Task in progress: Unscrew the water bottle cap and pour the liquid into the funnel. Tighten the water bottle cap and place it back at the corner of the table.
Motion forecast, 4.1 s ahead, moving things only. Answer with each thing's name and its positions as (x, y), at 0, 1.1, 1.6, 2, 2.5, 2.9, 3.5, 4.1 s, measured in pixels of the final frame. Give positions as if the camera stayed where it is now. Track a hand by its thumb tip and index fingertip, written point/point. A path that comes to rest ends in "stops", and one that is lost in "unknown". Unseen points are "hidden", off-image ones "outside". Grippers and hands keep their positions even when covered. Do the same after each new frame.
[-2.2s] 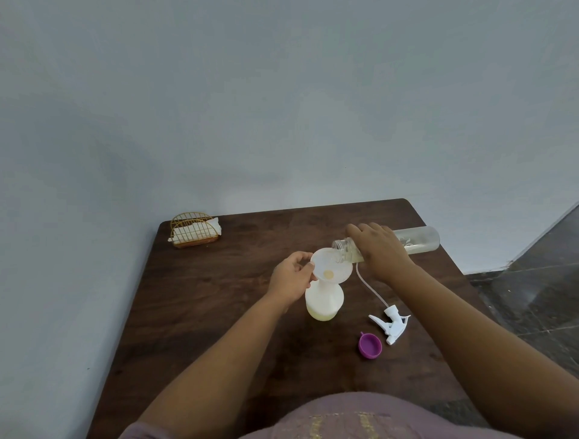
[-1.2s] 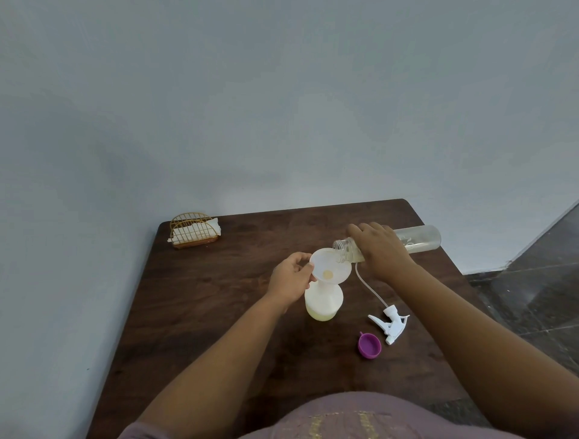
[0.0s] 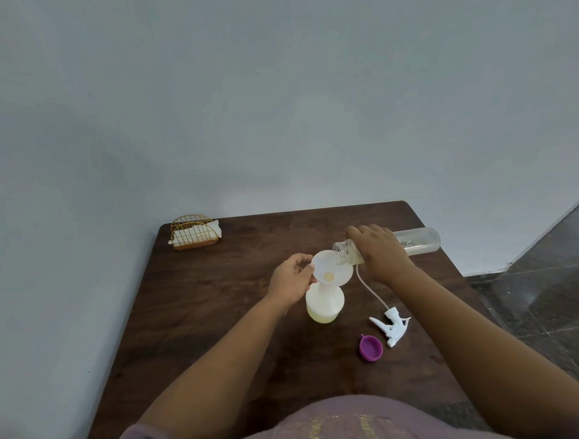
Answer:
clear water bottle: (386, 246) (388, 245) (387, 246) (387, 247) (384, 256) (384, 265) (378, 316) (296, 347)
left hand: (310, 263)/(310, 255) (310, 263)/(310, 255) (309, 264)/(309, 255) (309, 265)/(309, 255) (315, 263)/(312, 256) (309, 265)/(307, 258) (361, 336)/(347, 312) (312, 351)/(294, 327)
right hand: (367, 260)/(354, 243) (366, 259)/(354, 240) (365, 259)/(354, 242) (362, 259)/(352, 241) (356, 265)/(358, 246) (366, 261)/(370, 233) (359, 312)/(371, 280) (356, 346)/(357, 318)

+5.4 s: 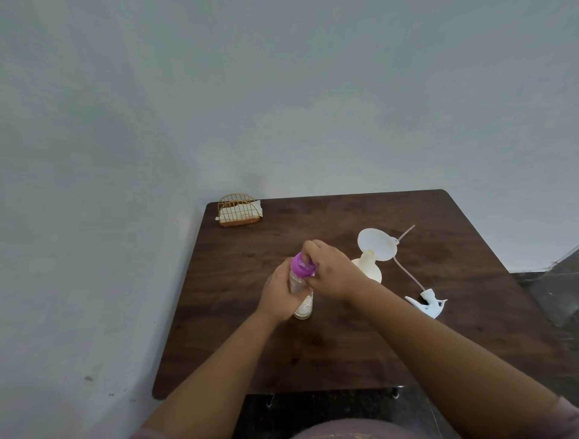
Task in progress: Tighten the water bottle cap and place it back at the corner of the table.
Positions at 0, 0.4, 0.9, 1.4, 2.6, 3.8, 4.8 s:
right hand: (304, 283)/(301, 260) (301, 278)/(294, 259) (300, 264)/(324, 281) (287, 280)/(313, 285) (287, 256)/(317, 277) (286, 259)/(299, 261) (285, 262)/(301, 261)

